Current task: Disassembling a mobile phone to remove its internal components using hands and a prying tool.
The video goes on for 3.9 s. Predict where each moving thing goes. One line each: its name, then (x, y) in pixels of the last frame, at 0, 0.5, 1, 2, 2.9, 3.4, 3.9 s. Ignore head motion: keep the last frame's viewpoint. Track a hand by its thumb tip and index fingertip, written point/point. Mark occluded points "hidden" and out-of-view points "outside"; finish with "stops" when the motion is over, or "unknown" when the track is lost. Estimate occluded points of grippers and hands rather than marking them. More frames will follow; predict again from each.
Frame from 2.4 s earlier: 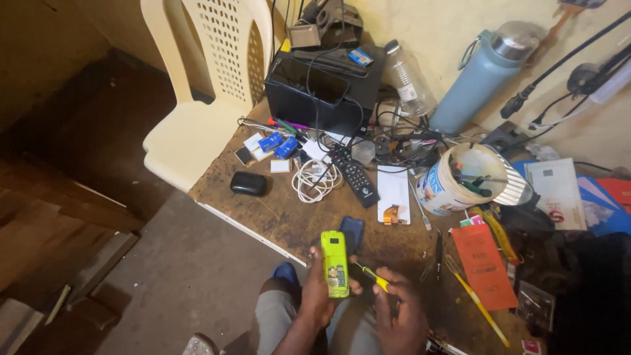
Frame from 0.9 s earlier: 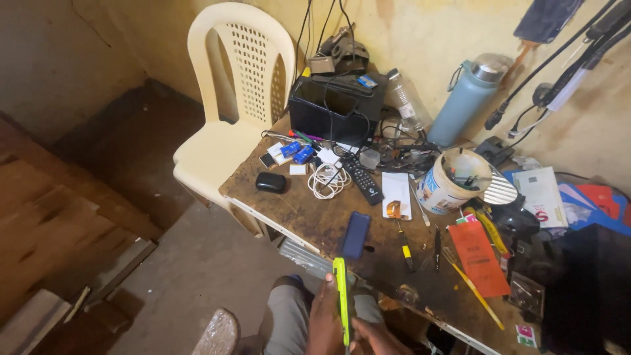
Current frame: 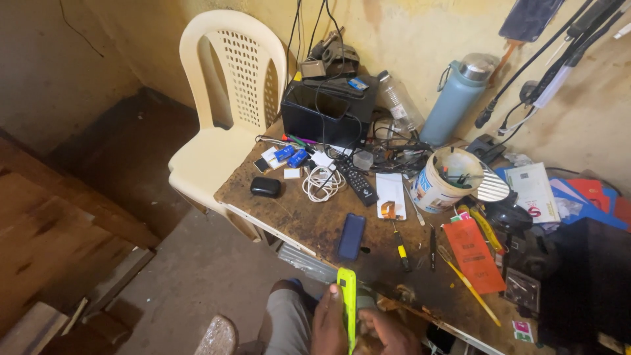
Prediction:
lime green phone body: (348, 306) (359, 309) (369, 319) (363, 328) (336, 308) (338, 306) (341, 299)
left hand: (334, 291)/(334, 288) (346, 303)/(353, 297) (350, 305)/(372, 304) (366, 330)/(376, 303) (329, 300)/(356, 289) (333, 281)/(348, 285) (339, 278)/(349, 287)
right hand: (365, 336)/(354, 314) (376, 331)/(373, 291) (388, 318)/(372, 295) (384, 332)/(375, 301) (351, 331)/(347, 313) (357, 336)/(350, 317) (361, 330)/(361, 312)

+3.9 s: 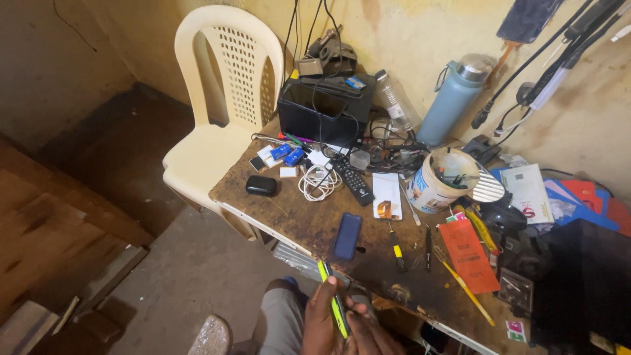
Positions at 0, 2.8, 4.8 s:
lime green phone body: (333, 300) (336, 303) (353, 319)
dark blue phone front cover with keypad: (339, 301) (340, 305) (359, 326)
left hand: (332, 278)/(342, 288) (331, 274)/(345, 294) (353, 323)/(377, 319)
right hand: (353, 331)/(353, 313) (342, 326)/(346, 322) (372, 316)/(364, 290)

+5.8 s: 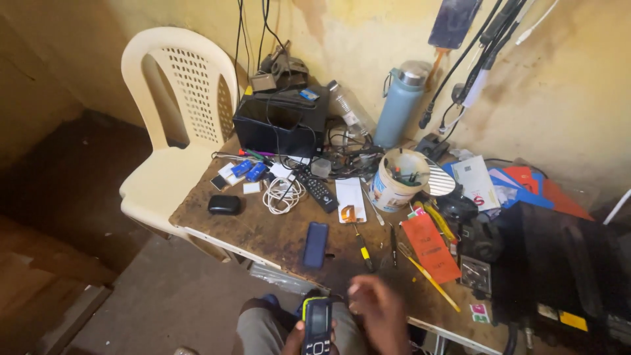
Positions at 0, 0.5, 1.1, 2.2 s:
dark blue phone front cover with keypad: (317, 329) (317, 331) (323, 328) (315, 342)
left hand: (300, 322)/(335, 324) (298, 326)/(337, 325) (305, 312)/(333, 307) (323, 318)/(312, 303)
right hand: (354, 288)/(352, 284) (383, 264)/(385, 272) (374, 254)/(383, 256) (337, 353)/(329, 347)

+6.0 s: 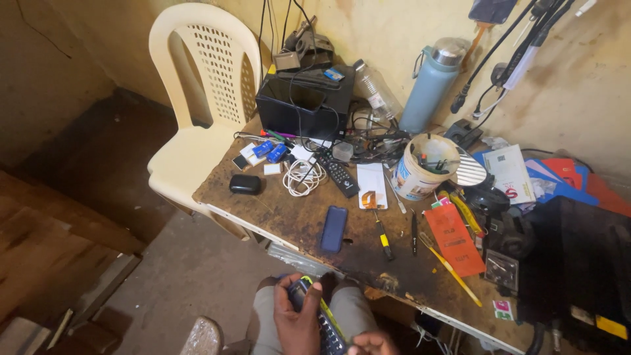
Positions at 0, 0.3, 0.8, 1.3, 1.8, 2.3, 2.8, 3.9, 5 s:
lime green phone body: (323, 316) (325, 311) (316, 304) (331, 300) (330, 302) (330, 304) (325, 301) (315, 301) (329, 307)
dark blue phone front cover with keypad: (319, 320) (322, 316) (314, 307) (332, 300) (336, 301) (353, 302) (371, 254) (339, 232) (335, 228)
small thin prying tool: (349, 343) (375, 261) hidden hidden hidden hidden hidden hidden hidden
left hand: (316, 285)/(302, 280) (321, 284)/(307, 277) (321, 283)/(306, 276) (302, 280)/(341, 274) (309, 284)/(339, 276) (304, 281)/(346, 282) (298, 284)/(333, 276) (287, 287)/(327, 278) (307, 285)/(347, 293)
right hand: (362, 350)/(360, 337) (377, 264)/(373, 259) (396, 252)/(392, 252) (345, 314)/(347, 293) (332, 322)/(346, 289) (349, 308)/(349, 282) (373, 259)/(373, 253) (341, 241)/(345, 234) (347, 318)/(347, 327)

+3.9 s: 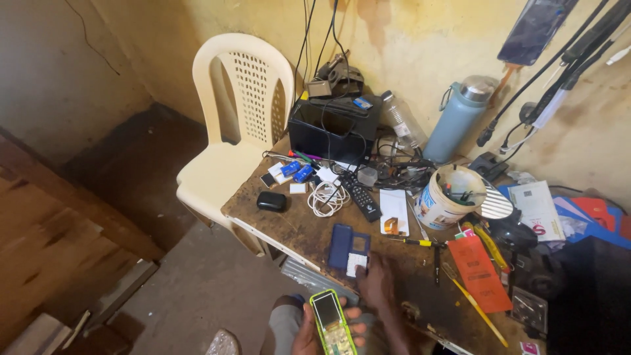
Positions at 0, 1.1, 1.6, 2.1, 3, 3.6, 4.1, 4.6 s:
lime green phone body: (332, 324) (348, 332) (347, 330) (346, 329) (354, 331) (352, 334) (362, 331) (340, 325)
left hand: (306, 307)/(346, 301) (326, 306)/(366, 319) (325, 311)/(366, 331) (324, 307)/(359, 311) (330, 313)/(368, 318) (329, 313)/(368, 327) (370, 349)/(372, 321) (347, 339)/(347, 312)
right hand: (360, 265)/(365, 258) (366, 344)/(366, 354) unknown

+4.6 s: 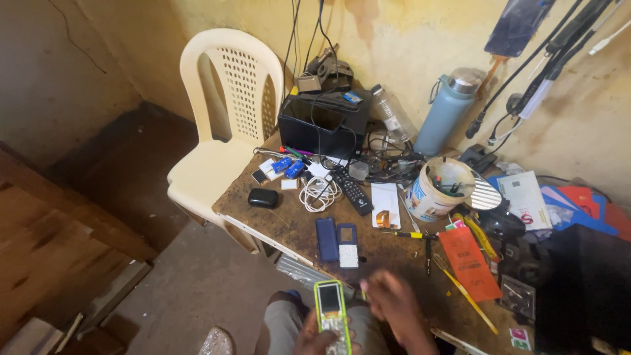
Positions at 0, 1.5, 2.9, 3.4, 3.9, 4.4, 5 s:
lime green phone body: (332, 318) (414, 351) (410, 353) (389, 350) (382, 350) (377, 352) (375, 351)
small lime green plastic piece: (364, 294) hidden (321, 230) stops
left hand: (339, 331)/(338, 305) (403, 340)/outside (386, 342)/(419, 354) (365, 334)/outside (369, 334)/(397, 327) (361, 336)/(389, 331) (356, 333)/(389, 339)
right hand: (361, 282)/(366, 292) outside outside/(440, 339) (418, 341)/(408, 318) (406, 341)/(400, 308) (400, 343)/(395, 312) outside

